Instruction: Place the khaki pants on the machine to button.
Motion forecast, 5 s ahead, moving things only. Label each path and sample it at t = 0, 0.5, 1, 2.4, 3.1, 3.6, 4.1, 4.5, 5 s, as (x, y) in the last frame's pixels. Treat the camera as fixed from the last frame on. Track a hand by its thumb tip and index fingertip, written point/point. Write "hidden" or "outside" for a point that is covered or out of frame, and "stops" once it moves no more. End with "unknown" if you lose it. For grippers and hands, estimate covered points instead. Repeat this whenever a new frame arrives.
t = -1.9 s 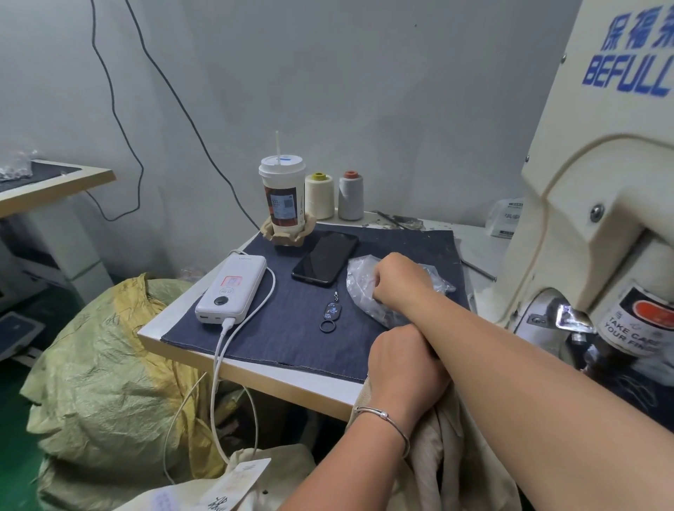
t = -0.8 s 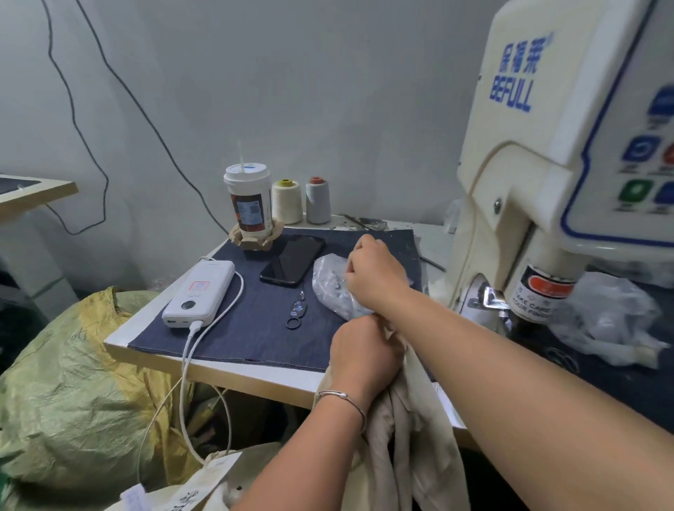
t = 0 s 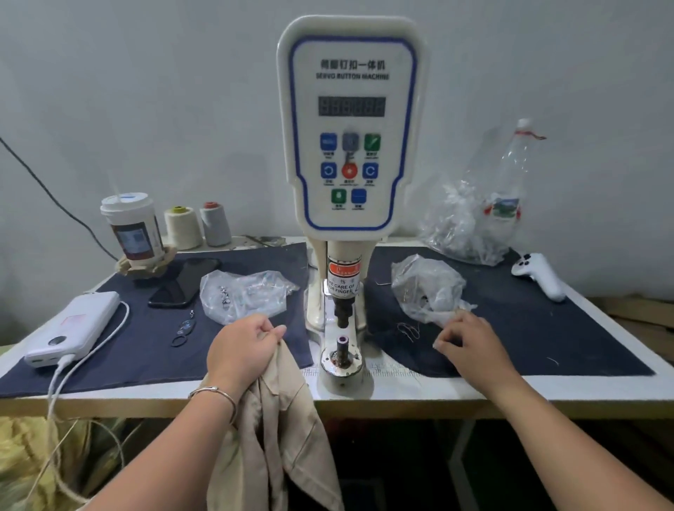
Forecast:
khaki pants: (272, 437) (273, 434) (276, 432) (276, 438) (313, 485) outside outside (372, 484) (347, 422)
small metal rivet: hidden (428, 350) (427, 343) (342, 334) hidden hidden hidden hidden hidden
left hand: (280, 322)/(269, 340) (279, 324)/(269, 341) (279, 324)/(269, 340) (281, 322)/(270, 339) (326, 382)/(318, 393) (355, 378)/(350, 394) (357, 392)/(343, 410) (325, 396)/(305, 406) (319, 343)/(303, 362)
right hand: (436, 341)/(435, 351) (434, 341)/(433, 346) (424, 340)/(423, 343) (343, 337)/(345, 333) (328, 403)/(319, 374) (403, 471)/(403, 435) (398, 406)/(406, 407) (393, 389)/(394, 386) (375, 343)/(380, 327)

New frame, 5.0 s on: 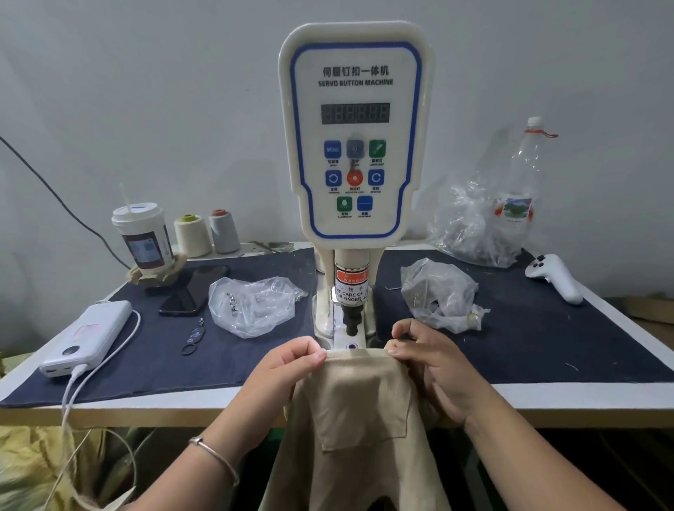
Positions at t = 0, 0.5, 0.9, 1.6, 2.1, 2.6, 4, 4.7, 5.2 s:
khaki pants: (358, 434) (354, 426) (355, 426) (355, 427) (354, 427) (354, 437) outside outside outside
left hand: (328, 352)/(312, 371) (325, 348)/(317, 365) (323, 351)/(314, 367) (323, 351)/(316, 368) (323, 352)/(316, 369) (324, 354)/(317, 369) outside outside/(276, 483) unknown
right hand: (386, 351)/(391, 335) (385, 347)/(391, 330) (390, 347)/(394, 332) (390, 348)/(396, 333) (389, 351)/(394, 335) (398, 360)/(395, 338) (660, 421)/outside outside outside/(386, 406)

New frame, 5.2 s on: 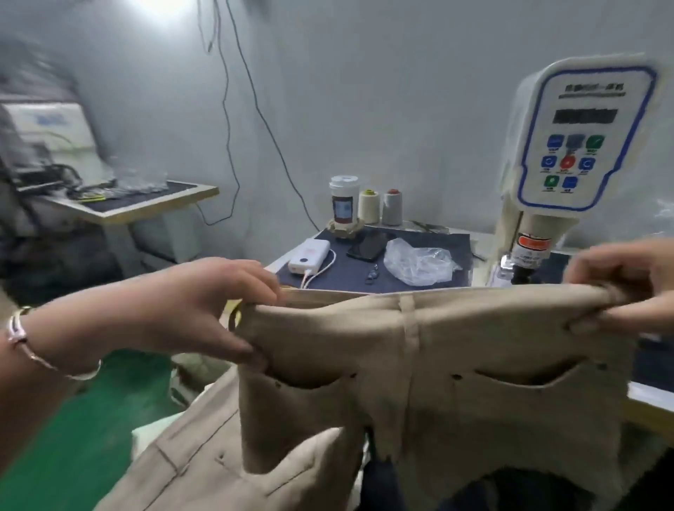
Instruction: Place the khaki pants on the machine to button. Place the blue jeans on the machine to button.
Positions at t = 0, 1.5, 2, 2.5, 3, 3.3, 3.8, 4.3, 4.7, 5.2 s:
khaki pants: (427, 385) (341, 398) stops
left hand: (272, 366)/(274, 340) (223, 422)/(217, 427) outside outside outside outside outside unknown
right hand: (579, 331)/(561, 301) (327, 396)/(313, 346) unknown

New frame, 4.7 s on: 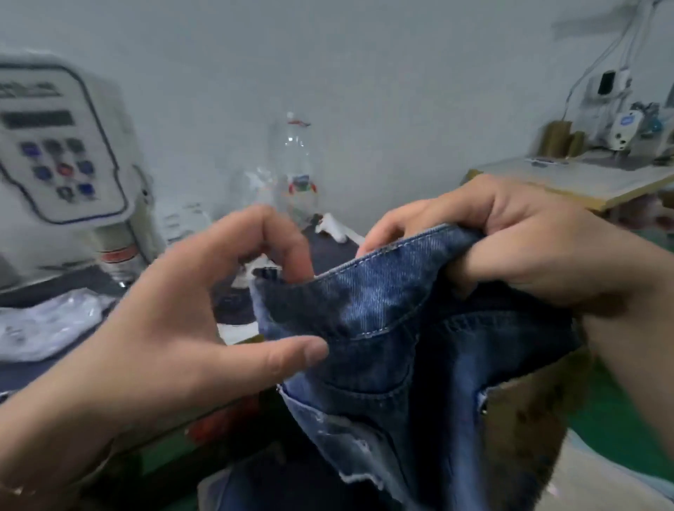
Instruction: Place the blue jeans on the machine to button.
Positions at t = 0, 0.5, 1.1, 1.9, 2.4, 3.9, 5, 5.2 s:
blue jeans: (416, 363) (102, 482) outside (56, 464) (38, 453) (84, 415) (77, 408) (75, 401)
left hand: (340, 350)/(318, 267) outside/(1, 508) (85, 469)/(174, 401) outside/(99, 366) outside/(5, 442) (57, 351)/(62, 354) (55, 353)/(59, 354) (57, 347)/(61, 351)
right hand: (467, 296)/(403, 289) (295, 338)/(258, 341) (142, 500)/(105, 454) (166, 381)/(162, 397) (135, 374)/(162, 381) (238, 269)/(241, 271) (242, 269)/(245, 274) (246, 270)/(247, 278)

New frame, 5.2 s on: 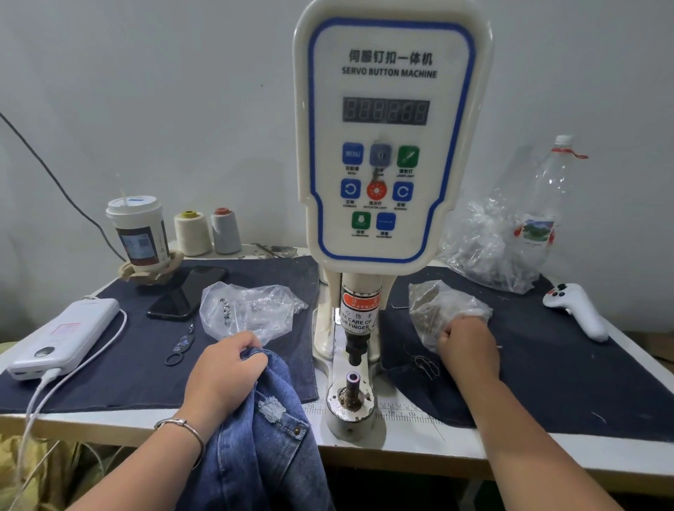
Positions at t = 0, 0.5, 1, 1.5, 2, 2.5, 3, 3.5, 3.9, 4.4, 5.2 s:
blue jeans: (258, 443) (261, 459) (261, 467) (258, 466) (258, 478) (260, 484) (261, 485) (265, 477) (261, 454) (257, 444) (261, 454)
small metal button cap: hidden hidden hidden hidden (384, 354) (362, 362) (357, 367) hidden hidden hidden hidden
left hand: (257, 353)/(259, 360) (254, 355)/(255, 361) (255, 355)/(257, 362) (256, 355)/(256, 362) (254, 356)/(258, 364) (254, 356)/(258, 362) (255, 353)/(257, 361) (256, 354)/(257, 362) (255, 354)/(258, 356) (261, 342)/(258, 348) (261, 345)/(263, 346)
right hand: (453, 333)/(450, 342) (454, 333)/(454, 336) (462, 337)/(466, 332) (464, 337)/(460, 338) (382, 360)/(379, 367) (355, 371)/(361, 373) (357, 368)/(357, 372) (353, 394)/(337, 380) (240, 309)/(233, 312) (246, 305)/(241, 296) (242, 295)/(241, 290)

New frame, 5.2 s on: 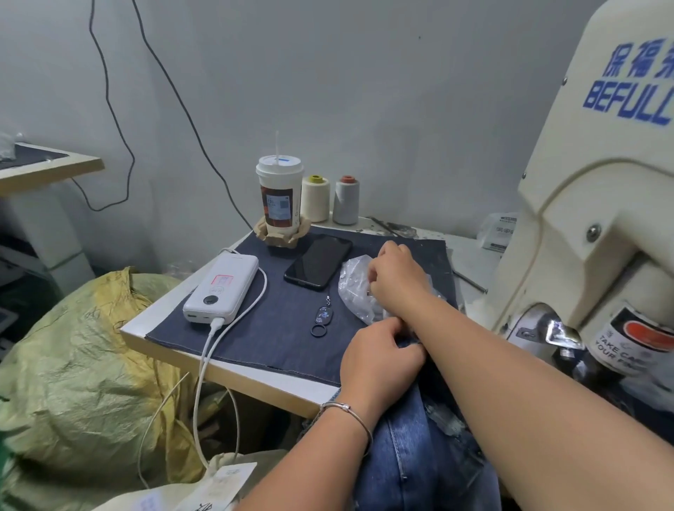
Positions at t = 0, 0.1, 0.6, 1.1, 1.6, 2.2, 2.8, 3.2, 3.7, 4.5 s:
blue jeans: (421, 458) (418, 452) (416, 468) (409, 466) (411, 463) (418, 482) (418, 480) (418, 485) outside hidden
small metal rivet: hidden hidden (520, 448) hidden hidden (596, 401) (559, 405) hidden hidden hidden
left hand: (421, 339)/(418, 339) (420, 340)/(417, 339) (407, 351)/(406, 354) (407, 354)/(411, 355) (409, 353)/(411, 355) (410, 355)/(414, 358) (410, 356)/(412, 358) (410, 355)/(410, 359) outside/(536, 498) unknown
right hand: (382, 276)/(379, 269) (378, 274)/(377, 275) (530, 455)/(536, 467) (671, 419)/(655, 411) (653, 437)/(655, 428) (600, 404)/(612, 411) (560, 409)/(570, 410) (582, 411)/(581, 411) outside unknown

